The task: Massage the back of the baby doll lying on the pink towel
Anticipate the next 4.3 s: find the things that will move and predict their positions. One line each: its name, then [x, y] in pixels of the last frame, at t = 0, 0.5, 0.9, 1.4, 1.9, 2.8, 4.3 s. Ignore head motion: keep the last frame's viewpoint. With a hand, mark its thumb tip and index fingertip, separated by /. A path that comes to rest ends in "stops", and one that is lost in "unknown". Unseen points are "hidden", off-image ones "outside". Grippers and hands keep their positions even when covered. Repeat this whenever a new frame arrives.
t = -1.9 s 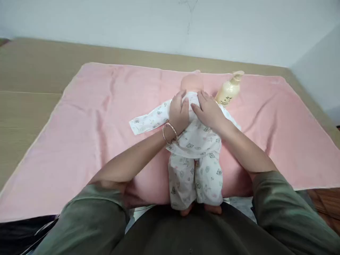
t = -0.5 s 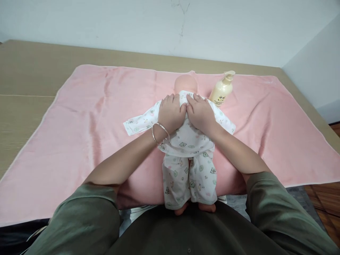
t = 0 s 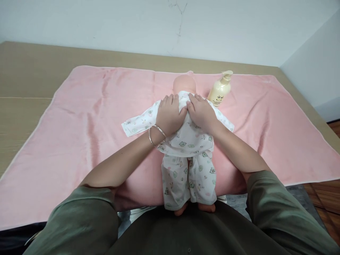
right hand: [189, 102]/[188, 95] [189, 105]/[190, 99] [188, 109]/[189, 100] [189, 105]/[189, 99] [188, 104]/[190, 96] [188, 103]/[188, 103] [187, 102]/[186, 102]

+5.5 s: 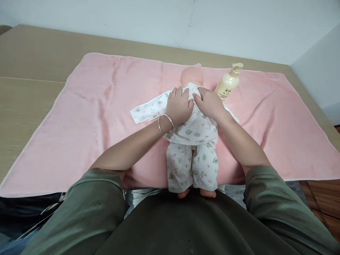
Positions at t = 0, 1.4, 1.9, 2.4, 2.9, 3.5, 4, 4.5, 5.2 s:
baby doll in white patterned pajamas: [193, 128] [193, 121] [193, 125] stops
left hand: [189, 99]/[189, 90] [192, 97]/[191, 89] [194, 100]/[190, 89] [195, 99]/[191, 89] [191, 97]/[191, 90] [190, 98]/[192, 89] [184, 91]/[186, 82] [186, 89]/[187, 83] [211, 72]/[210, 72]
right hand: [193, 93]/[194, 96] [192, 91]/[193, 91] [196, 91]/[193, 90] [192, 95]/[192, 88] [196, 99]/[196, 97] [196, 97]/[196, 93] [190, 98]/[188, 88] [191, 99]/[185, 90] [232, 75]/[233, 56]

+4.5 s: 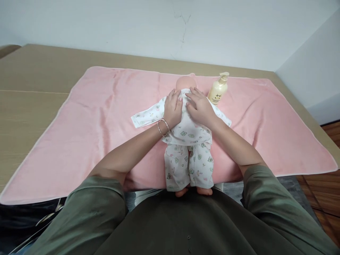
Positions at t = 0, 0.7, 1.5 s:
left hand: [181, 97]/[182, 91] [201, 82]/[200, 81] [199, 71]/[208, 78]
right hand: [186, 105]/[180, 97] [219, 83]/[220, 68] [216, 76]/[216, 77]

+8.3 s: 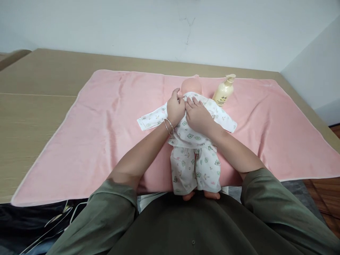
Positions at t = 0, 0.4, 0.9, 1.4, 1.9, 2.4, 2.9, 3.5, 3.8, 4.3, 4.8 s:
left hand: [180, 100]/[181, 88] [179, 100]/[183, 92] [189, 104]/[190, 104] [189, 104]/[187, 103] [189, 102]/[187, 103] [191, 105]/[189, 104] [192, 106]/[189, 105] [189, 102]/[187, 100] stops
right hand: [188, 111]/[184, 101] [190, 109]/[196, 98] [194, 102]/[197, 98] [195, 104]/[195, 103] [195, 103]/[197, 102] [196, 100]/[196, 100] [196, 100]/[197, 97] [195, 101]/[196, 93] stops

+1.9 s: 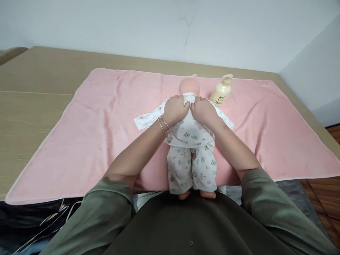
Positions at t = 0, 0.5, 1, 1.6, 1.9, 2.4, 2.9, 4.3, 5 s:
right hand: [192, 103]/[194, 102] [193, 100]/[194, 100] [193, 100]/[195, 96] [192, 101]/[194, 93] [192, 101]/[194, 93] [191, 101]/[193, 93] [192, 101]/[193, 94] [192, 105]/[194, 104] [191, 106]/[192, 101]

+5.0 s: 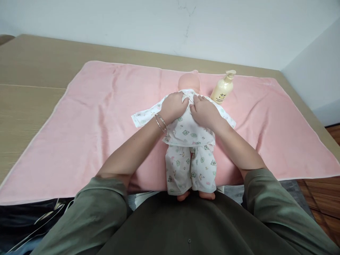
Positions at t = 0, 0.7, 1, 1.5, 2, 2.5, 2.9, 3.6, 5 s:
right hand: [191, 104]/[192, 99] [193, 102]/[195, 105] [192, 100]/[194, 100] [192, 100]/[194, 100] [192, 102]/[193, 99] [193, 105]/[192, 105] [192, 102]/[191, 99] [193, 101]/[194, 103] [191, 100]/[192, 99]

